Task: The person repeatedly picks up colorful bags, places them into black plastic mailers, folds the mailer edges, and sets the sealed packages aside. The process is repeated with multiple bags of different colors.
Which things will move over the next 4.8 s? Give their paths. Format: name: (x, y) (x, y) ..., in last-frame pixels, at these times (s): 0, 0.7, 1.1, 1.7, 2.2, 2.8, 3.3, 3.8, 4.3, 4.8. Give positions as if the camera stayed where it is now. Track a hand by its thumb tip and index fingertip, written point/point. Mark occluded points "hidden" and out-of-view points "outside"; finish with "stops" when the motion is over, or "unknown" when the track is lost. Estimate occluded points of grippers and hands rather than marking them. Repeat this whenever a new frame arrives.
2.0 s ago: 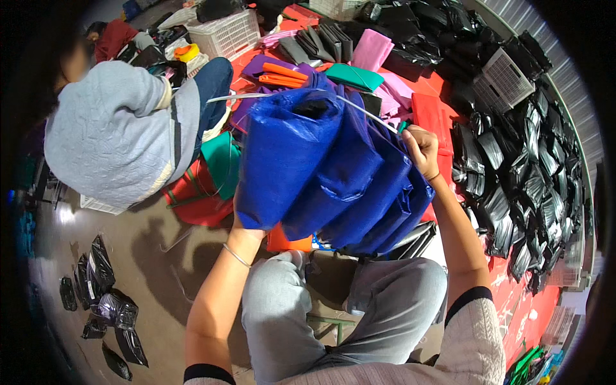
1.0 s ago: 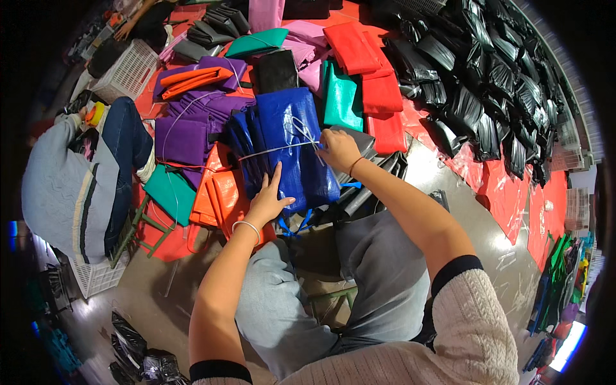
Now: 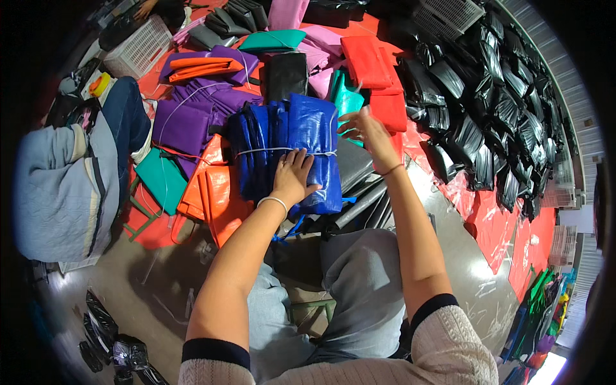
bundle of folded blue bags: (274, 154) (274, 151) (272, 151) (265, 147) (274, 139) stops
small stack of folded blue bags: (314, 154) (323, 162) (324, 162) (320, 158) (339, 136) (313, 291) (297, 338) (286, 318) (293, 329) (274, 321)
white tie string: (289, 149) (302, 148) (182, 148) (187, 156) (187, 156) hidden hidden hidden hidden hidden
left hand: (318, 187)/(310, 155) (286, 170)/(280, 159) (219, 142)/(208, 143) (308, 173)/(279, 160) (312, 186)/(292, 125) (237, 290)/(252, 289) (275, 367)/(258, 334) (279, 338)/(233, 299) (331, 372)/(322, 347) (314, 382)/(314, 369)
right hand: (359, 113)/(348, 124) (326, 173)/(333, 178) (329, 174)/(332, 178) (337, 150)/(318, 164) (369, 147)/(333, 146) (390, 300)/(348, 259) (340, 341)/(336, 299) (323, 342)/(336, 286) (376, 263)/(368, 261) (345, 260)/(354, 250)

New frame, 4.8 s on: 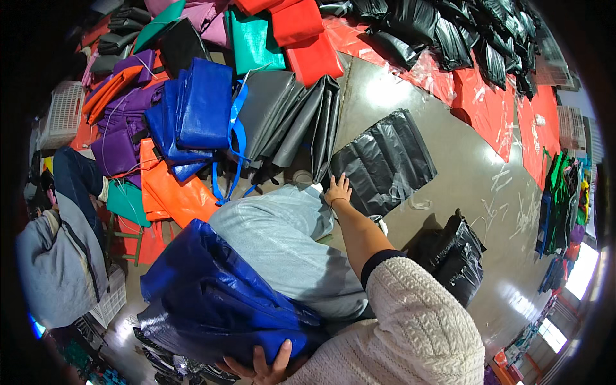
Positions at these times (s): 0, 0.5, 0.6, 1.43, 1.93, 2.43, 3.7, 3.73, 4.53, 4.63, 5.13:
small stack of folded blue bags: (223, 300) (222, 300) (221, 300) (247, 313) (247, 313) (247, 313) (247, 313) (247, 313) (244, 323) (245, 316) (272, 325)
black plastic mailer: (383, 164) (383, 163) (382, 162) (290, 129) (33, 184) (131, 174) (165, 239) (158, 242) (125, 287) (130, 277) (152, 243)
left hand: (292, 351)/(277, 341) (282, 347)/(275, 340) (281, 348)/(274, 340) (214, 373)/(208, 363) (65, 210)/(60, 192) (95, 209)/(96, 197) (144, 273)/(153, 271) (138, 272)/(148, 275) (150, 307)/(133, 302) (160, 302)/(140, 311) (185, 298)/(179, 299)
right hand: (325, 191)/(332, 176) (326, 189)/(337, 173) (330, 186)/(340, 172) (336, 103)/(333, 96) (91, 191)/(44, 192) (182, 108)/(178, 100) (229, 200)/(249, 212) (220, 200)/(243, 211) (198, 288)/(198, 261) (207, 266)/(210, 255) (271, 263)/(269, 255)

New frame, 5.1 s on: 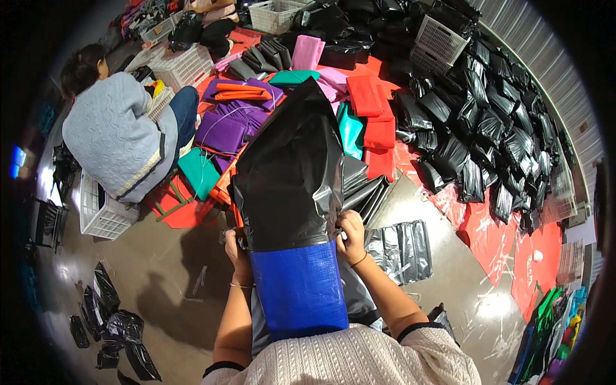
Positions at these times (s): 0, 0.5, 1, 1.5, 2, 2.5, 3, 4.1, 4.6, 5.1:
small stack of folded blue bags: (300, 284) (300, 284) (291, 237) (296, 292) (295, 290) (264, 195) (231, 231) hidden (282, 299) (283, 298)
black plastic mailer: (291, 173) (288, 224) (290, 195) (288, 227) (286, 226) (275, 219) (248, 245) (272, 248) stops
left hand: (248, 232)/(242, 230) (257, 294)/(248, 281) (240, 239)/(241, 234) (246, 291)/(240, 276) (256, 293)/(241, 276) (223, 208)/(217, 214) (201, 242)/(202, 252) (237, 319)/(234, 295) (249, 318)/(232, 301) (237, 323)/(221, 321)
right hand: (333, 232)/(337, 224) (338, 295)/(343, 292) (347, 219)/(351, 229) (349, 277)/(356, 276) (343, 277)/(349, 269) (317, 177)/(324, 177) (266, 206)/(265, 204) (352, 288)/(339, 270) (333, 305)/(342, 308) (343, 309)/(348, 308)

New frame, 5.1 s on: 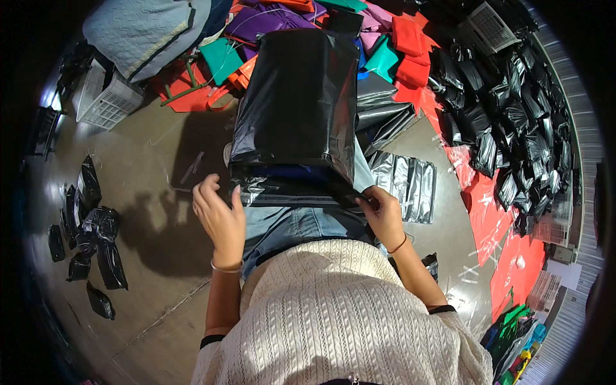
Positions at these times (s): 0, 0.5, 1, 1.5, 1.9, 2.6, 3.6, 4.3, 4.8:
small stack of folded blue bags: (294, 171) (292, 169) (291, 167) (290, 172) (291, 174) (247, 146) (242, 166) (256, 156) hidden
black plastic mailer: (298, 108) (298, 109) (297, 111) (300, 110) (295, 112) (302, 113) (289, 161) (312, 169) (312, 173)
clear adhesive backing strip: (294, 199) (265, 200) (263, 199) (189, 223) (196, 164) (189, 167) stops
left hand: (233, 187)/(216, 175) (345, 213)/(345, 199) (341, 209)/(337, 204) (155, 244)/(154, 247) (210, 209)/(186, 181) (237, 106)/(246, 100) (211, 155)/(203, 148) (240, 161)/(245, 176) (255, 159)/(254, 169)
right hand: (359, 199)/(365, 200) (354, 211)/(351, 205) (346, 214)/(349, 210) (363, 211)/(368, 210) (353, 216)/(356, 215) (265, 231)/(264, 228) (281, 166)/(251, 150) (276, 187)/(257, 167) (272, 190)/(257, 168)

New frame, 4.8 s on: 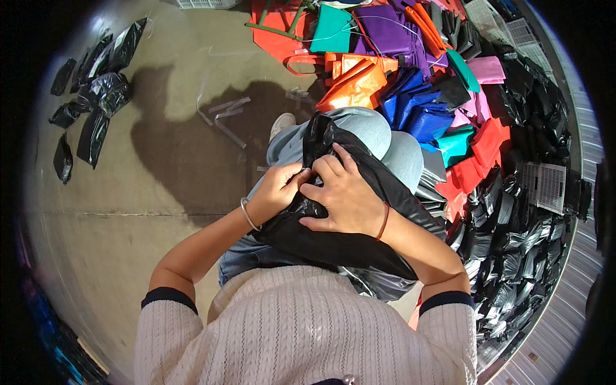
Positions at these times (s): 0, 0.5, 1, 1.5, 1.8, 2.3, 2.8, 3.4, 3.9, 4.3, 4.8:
black plastic mailer: (348, 231) (350, 235) (349, 237) (345, 239) (344, 240) (347, 241) (351, 241) (350, 242) (362, 239) (362, 247) (352, 244)
left hand: (306, 172)/(299, 178) (305, 176)/(297, 181) (314, 190)/(316, 179) (312, 191)/(308, 184) (266, 219)/(257, 204) (282, 221)/(263, 208) (284, 207)/(281, 206) (278, 199)/(264, 200) (289, 197)/(289, 200) (296, 223)/(296, 214) (287, 212)/(288, 182)
right hand: (305, 221)/(306, 189) (304, 227)/(311, 169) (303, 226)/(320, 167) (303, 224)/(313, 151) (302, 226)/(302, 170) (300, 218)/(302, 183) (302, 227)/(296, 216) (301, 223)/(299, 215) (300, 224)/(305, 216) (302, 222)/(298, 203) (303, 220)/(295, 192)

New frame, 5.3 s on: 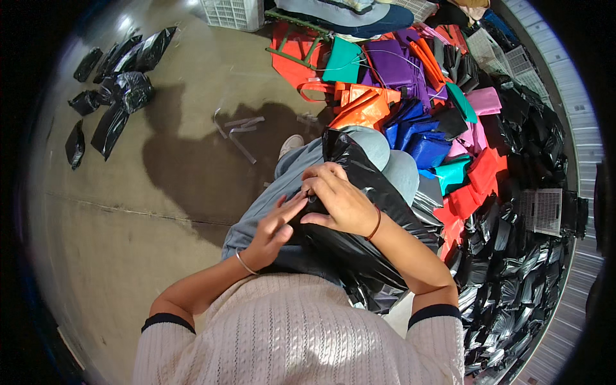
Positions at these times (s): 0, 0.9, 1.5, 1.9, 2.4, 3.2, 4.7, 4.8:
black plastic mailer: (361, 239) (349, 222) (357, 224) (349, 239) (365, 241) (369, 247) (247, 172) (237, 179)
left hand: (293, 226)/(303, 197) (338, 129)/(327, 133) (368, 150)/(362, 147) (372, 182)/(363, 174) (335, 248)/(359, 207) (307, 212)/(320, 183) (243, 195)/(226, 181) (242, 191)/(229, 176)
right hand: (306, 220)/(304, 188) (335, 172)/(340, 165) (378, 151)/(377, 159) (399, 152)/(387, 156) (375, 159)/(367, 147) (405, 274)/(431, 270) (269, 123)/(273, 113) (318, 91)/(306, 80)

